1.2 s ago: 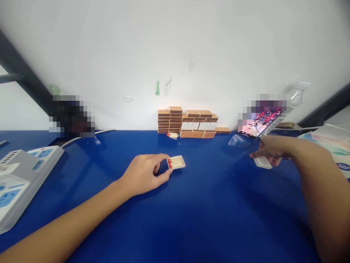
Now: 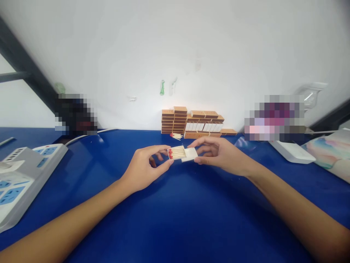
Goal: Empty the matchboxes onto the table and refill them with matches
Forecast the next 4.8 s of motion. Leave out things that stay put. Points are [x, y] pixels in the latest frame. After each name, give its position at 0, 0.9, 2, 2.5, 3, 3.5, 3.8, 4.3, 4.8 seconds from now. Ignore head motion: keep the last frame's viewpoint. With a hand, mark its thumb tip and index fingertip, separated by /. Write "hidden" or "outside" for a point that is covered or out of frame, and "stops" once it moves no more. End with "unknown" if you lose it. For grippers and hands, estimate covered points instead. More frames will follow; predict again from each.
white matchbox tray: [190, 154] [189, 165] stops
orange matchbox sleeve: [229, 131] [230, 135] [216, 128] [191, 141] [188, 145] [177, 152] [175, 159] [179, 161] [197, 110]
left hand: [172, 160]/[172, 149] [172, 162]/[173, 152] [171, 159]/[171, 146] [171, 160]/[172, 147] [170, 162]/[171, 151] [175, 164]/[172, 149] [177, 171]/[174, 153] [172, 168]/[173, 151] [169, 164]/[172, 152]
right hand: [195, 161]/[190, 149] [217, 142]/[216, 140] [211, 136]/[215, 119] [190, 152]/[190, 134] [196, 147]/[193, 138] [183, 164]/[180, 141] [181, 172]/[174, 147] [183, 168]/[177, 154] [195, 114]/[197, 106]

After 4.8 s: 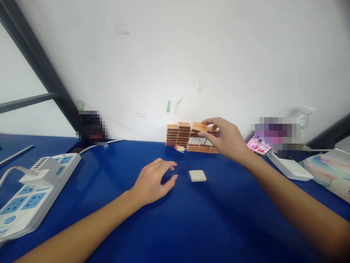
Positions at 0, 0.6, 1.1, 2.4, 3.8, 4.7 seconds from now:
white matchbox tray: [197, 175] [197, 175] [197, 175] [197, 175] [186, 181] [184, 188]
orange matchbox sleeve: [200, 127] [175, 124] stops
bunch of red-tipped matches: [179, 148] [179, 148] [177, 148] [195, 169] [186, 181] [185, 187]
left hand: [175, 176]/[178, 166] [175, 178]/[178, 173] [171, 174]/[171, 170] [173, 176]/[171, 173] [186, 189]/[187, 174] [186, 195]/[189, 176]
right hand: [199, 131]/[200, 124] [176, 126]/[176, 126] [178, 151]/[180, 149] [197, 168]/[201, 173] [189, 185]/[189, 187] [187, 189]/[189, 192]

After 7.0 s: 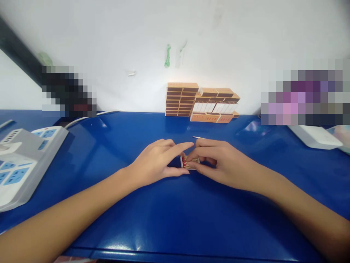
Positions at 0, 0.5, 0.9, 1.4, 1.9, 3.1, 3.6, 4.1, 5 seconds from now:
white matchbox tray: [189, 162] [190, 163] [189, 163] [188, 159] [187, 158] [185, 148] [180, 140] [176, 139] hidden
orange matchbox sleeve: [236, 114] [236, 114] [236, 114] [236, 114] [236, 114] [242, 101] [196, 135] [188, 136] [184, 68]
bunch of red-tipped matches: [189, 162] [189, 163] [187, 163] [188, 159] [187, 158] [184, 148] [180, 140] [176, 139] hidden
left hand: [188, 172]/[191, 144] [187, 171]/[190, 146] [187, 171]/[189, 151] [185, 166]/[188, 145] [185, 165]/[187, 143] [182, 153]/[181, 137] [179, 147]/[175, 128] [180, 151]/[175, 127] [180, 83]/[177, 72]
right hand: [192, 163]/[190, 166] [198, 158]/[198, 163] [193, 161]/[195, 165] [203, 139]/[205, 141] [207, 137]/[209, 140] [246, 102]/[248, 113] [201, 130]/[207, 142] [195, 132]/[194, 132] [198, 134]/[194, 134]

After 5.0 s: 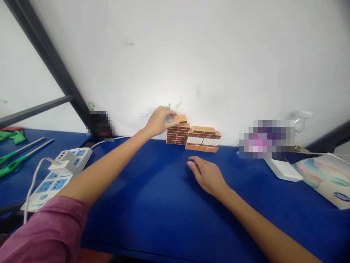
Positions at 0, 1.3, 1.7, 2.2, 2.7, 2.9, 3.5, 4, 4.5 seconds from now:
left hand: [178, 125]/[176, 118] [162, 160]/[160, 156] [164, 163]/[161, 161] [162, 163]/[160, 160] [159, 160]/[157, 156] [157, 158]/[156, 156] [157, 157]/[155, 157] [156, 156]/[154, 158] [159, 159]/[157, 157]
right hand: [190, 162]/[188, 161] [193, 161]/[192, 160] [195, 160]/[195, 160] [197, 159]/[197, 158] [199, 157]/[199, 154] [198, 158]/[198, 154] [198, 158]/[198, 153] [203, 159]/[201, 148] [202, 159]/[200, 149]

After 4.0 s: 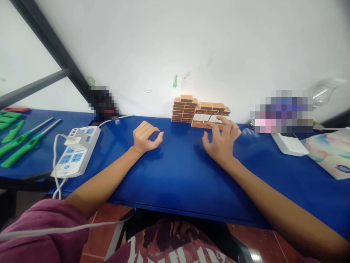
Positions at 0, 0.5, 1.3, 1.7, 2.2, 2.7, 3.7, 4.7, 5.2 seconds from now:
orange matchbox: hidden hidden hidden hidden hidden hidden hidden [192, 159] [194, 153]
orange matchbox: hidden hidden hidden hidden hidden hidden hidden [174, 147] [169, 142]
orange matchbox: hidden hidden hidden hidden hidden hidden hidden [192, 143] [189, 136]
orange matchbox: hidden hidden hidden hidden hidden hidden hidden [192, 150] [192, 143]
left hand: [162, 133]/[159, 134] [165, 135]/[162, 134] [190, 114]/[191, 93] [190, 113]/[194, 96] [190, 111]/[197, 94] [189, 109]/[196, 93] [188, 105]/[195, 91] [182, 156]/[181, 138] [177, 148]/[174, 137]
right hand: [207, 135]/[207, 124] [206, 135]/[205, 125] [203, 135]/[201, 127] [203, 135]/[200, 127] [201, 133]/[200, 128] [200, 135]/[197, 132] [202, 133]/[198, 134] [189, 155]/[192, 141] [195, 145]/[197, 141]

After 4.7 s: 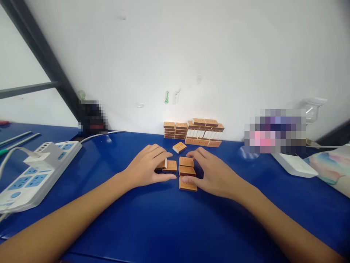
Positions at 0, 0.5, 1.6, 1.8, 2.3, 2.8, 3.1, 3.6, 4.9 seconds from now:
orange matchbox: [188, 183] [190, 174] [187, 176] [187, 176] [186, 175] [185, 175] [184, 173] [173, 159] [200, 156]
orange matchbox: [161, 164] [157, 158] [159, 148] [159, 150] [159, 150] [159, 150] [159, 150] hidden hidden
orange matchbox: hidden hidden hidden [139, 159] [141, 145] [161, 145] stops
orange matchbox: [186, 161] [183, 153] stops
orange matchbox: [187, 171] [187, 162] [183, 161] [183, 161] [183, 161] [183, 161] [183, 161] hidden [184, 162]
left hand: [175, 179]/[174, 156] [169, 168]/[166, 155] [157, 156]/[157, 147] [147, 165]/[144, 153] [147, 146]/[142, 145] [156, 152]/[160, 142] [166, 167]/[167, 151] [170, 167]/[171, 156] [170, 170]/[171, 158]
right hand: [184, 177]/[186, 160] [190, 165]/[193, 160] [184, 183]/[188, 174] [184, 183]/[188, 174] [184, 183]/[187, 173] [182, 181]/[184, 171] [181, 180]/[185, 171] [180, 165]/[182, 161] [186, 170]/[181, 168]

